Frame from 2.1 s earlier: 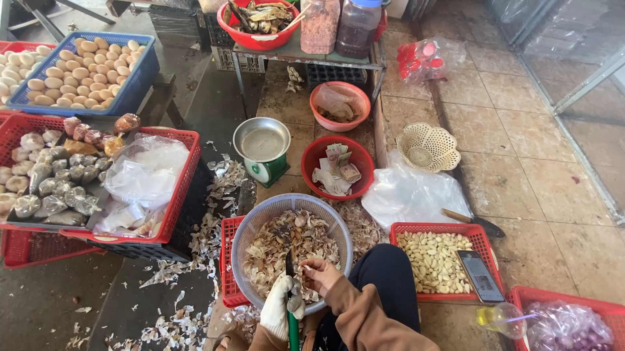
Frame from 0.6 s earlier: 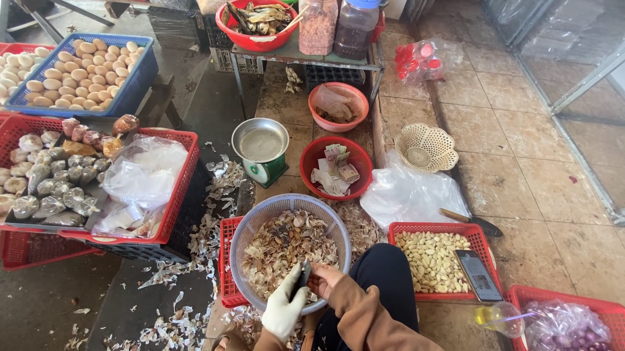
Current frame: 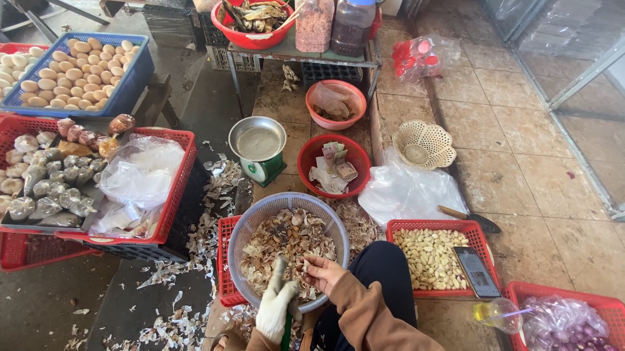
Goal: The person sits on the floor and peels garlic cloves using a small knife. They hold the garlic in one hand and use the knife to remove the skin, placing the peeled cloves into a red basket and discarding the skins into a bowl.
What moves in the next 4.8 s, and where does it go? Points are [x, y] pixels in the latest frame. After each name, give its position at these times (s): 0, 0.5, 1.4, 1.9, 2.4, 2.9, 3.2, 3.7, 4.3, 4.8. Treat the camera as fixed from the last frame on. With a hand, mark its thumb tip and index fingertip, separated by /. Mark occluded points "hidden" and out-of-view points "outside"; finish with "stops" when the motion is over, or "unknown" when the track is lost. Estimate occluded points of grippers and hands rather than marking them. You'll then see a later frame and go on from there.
small green-handled knife: [296, 298] [297, 307] [300, 304] [304, 292] [306, 290] [293, 299] [309, 293] [298, 304] [302, 293] [299, 304]
garlic clove: [306, 264] [303, 266] [309, 265] [312, 264] [317, 267] [310, 266] [318, 267] [305, 266] [314, 264] [307, 268]

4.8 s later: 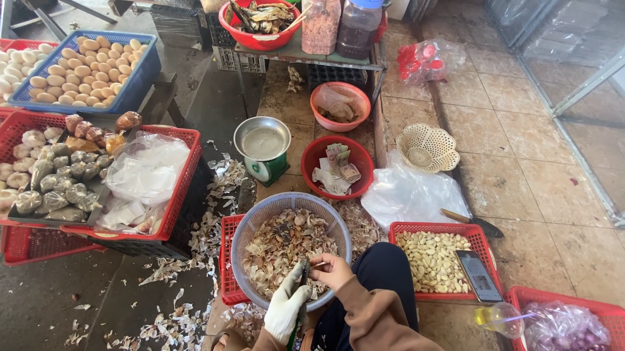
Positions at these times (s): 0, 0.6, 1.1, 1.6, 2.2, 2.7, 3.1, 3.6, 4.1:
small green-handled knife: [301, 301] [288, 300] [295, 300] [302, 304] [287, 298] [282, 303] [279, 298] [296, 287] [285, 291]
garlic clove: [309, 266] [316, 261] [312, 267] [312, 263] [393, 249] hidden hidden hidden hidden
garlic clove: hidden hidden hidden hidden hidden hidden [302, 252] [321, 251] [313, 256]
left hand: [306, 291]/[301, 266] [291, 280]/[273, 257] [297, 282]/[290, 260] [308, 291]/[303, 264] [288, 278]/[281, 257] [280, 281]/[273, 260] [280, 284]/[269, 260] [297, 290]/[296, 260] [285, 292]/[291, 264]
right hand: [311, 275]/[309, 263] [319, 262]/[316, 254] [316, 265]/[309, 258] [318, 263]/[314, 256] [385, 247]/[383, 234] [318, 253]/[308, 250] [304, 260]/[295, 254] [325, 249]/[321, 248] [317, 257]/[311, 254]

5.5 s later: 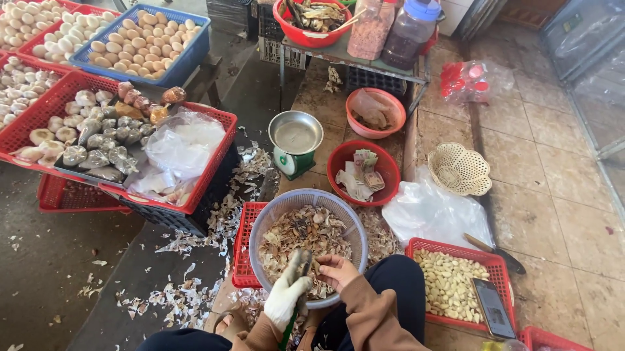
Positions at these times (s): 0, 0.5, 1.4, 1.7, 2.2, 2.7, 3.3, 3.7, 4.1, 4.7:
small green-handled knife: [298, 295] [297, 296] [313, 296] [306, 289] [299, 289] [300, 294] [314, 296] [316, 292] [309, 301] [306, 301]
garlic clove: [315, 264] [323, 261] [325, 260] [339, 258] hidden hidden hidden hidden hidden hidden
left hand: [307, 282]/[296, 253] [303, 280]/[295, 255] [319, 292]/[314, 257] [314, 280]/[305, 252] [302, 275]/[292, 250] [305, 281]/[296, 255] [319, 292]/[314, 265] [321, 295]/[318, 263] [313, 280]/[313, 263] [312, 280]/[314, 263]
right hand: [321, 269]/[318, 259] [327, 263]/[324, 251] [331, 262]/[326, 254] [345, 260]/[339, 249] [338, 261]/[333, 251] [317, 262]/[314, 247] [326, 268]/[326, 262] [330, 267]/[329, 261] [320, 273]/[323, 268] [333, 262]/[323, 260]

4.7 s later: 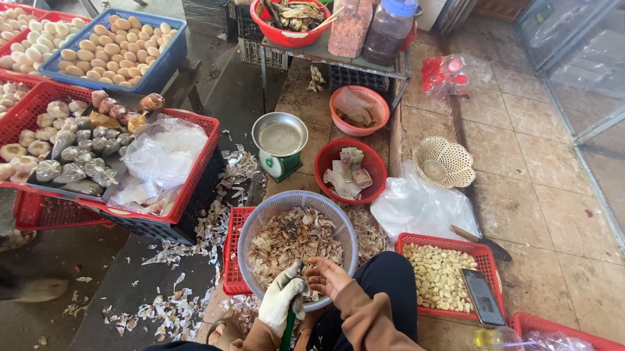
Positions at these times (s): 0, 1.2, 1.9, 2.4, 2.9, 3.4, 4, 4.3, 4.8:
small green-handled knife: [293, 304] [296, 303] [289, 298] [296, 299] [286, 291] [287, 299] [284, 286] [295, 285] [296, 274]
garlic clove: [308, 267] [308, 263] [317, 262] [325, 259] hidden hidden hidden hidden hidden
left hand: [298, 282]/[300, 264] [299, 281]/[301, 261] [293, 278]/[286, 257] [301, 285]/[293, 260] [288, 276]/[280, 251] [289, 292]/[283, 272] [287, 274]/[279, 255] [301, 278]/[290, 251] [299, 276]/[295, 253]
right hand: [320, 262]/[310, 260] [314, 267]/[307, 255] [317, 264]/[315, 254] [330, 261]/[325, 250] [321, 255]/[315, 244] [311, 249]/[303, 239] [303, 258]/[296, 248] [308, 257]/[306, 247] [305, 261]/[300, 251]

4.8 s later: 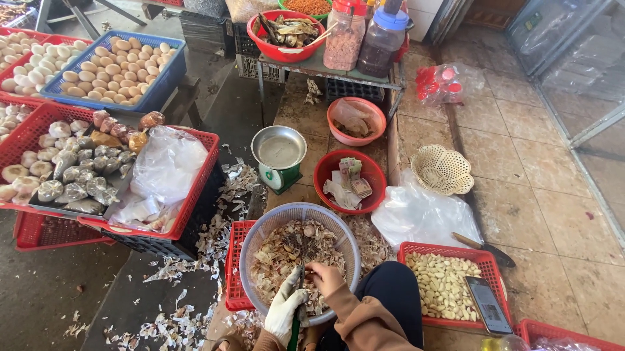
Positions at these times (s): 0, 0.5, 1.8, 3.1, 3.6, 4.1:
small green-handled knife: [299, 292] [303, 284] [303, 298] [312, 299] [298, 302] [308, 296]
garlic clove: [308, 269] [312, 269] [314, 268] [322, 276] [315, 275] [320, 277]
left hand: [303, 294]/[298, 270] [306, 295]/[300, 274] [304, 296]/[307, 271] [313, 310]/[311, 279] [303, 299]/[296, 266] [312, 305]/[308, 274]
right hand: [309, 278]/[303, 267] [311, 280]/[305, 274] [319, 265]/[314, 264] [323, 273]/[313, 270] [319, 273]/[312, 266] [319, 277]/[316, 272]

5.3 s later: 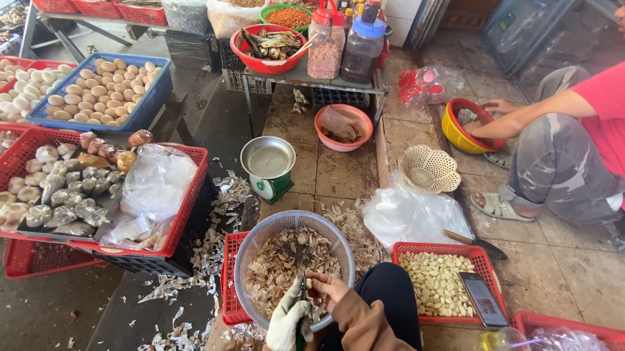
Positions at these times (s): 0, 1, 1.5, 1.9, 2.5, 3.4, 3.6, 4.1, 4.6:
garlic clove: [309, 282] [337, 266] hidden hidden hidden hidden hidden hidden hidden
garlic clove: hidden hidden [325, 276] [315, 281] [310, 286] [317, 281] stops
right hand: [313, 281]/[305, 275] [343, 263]/[333, 260] [330, 276]/[327, 266] [321, 281]/[317, 276] [315, 285]/[308, 278] [319, 283]/[318, 277] stops

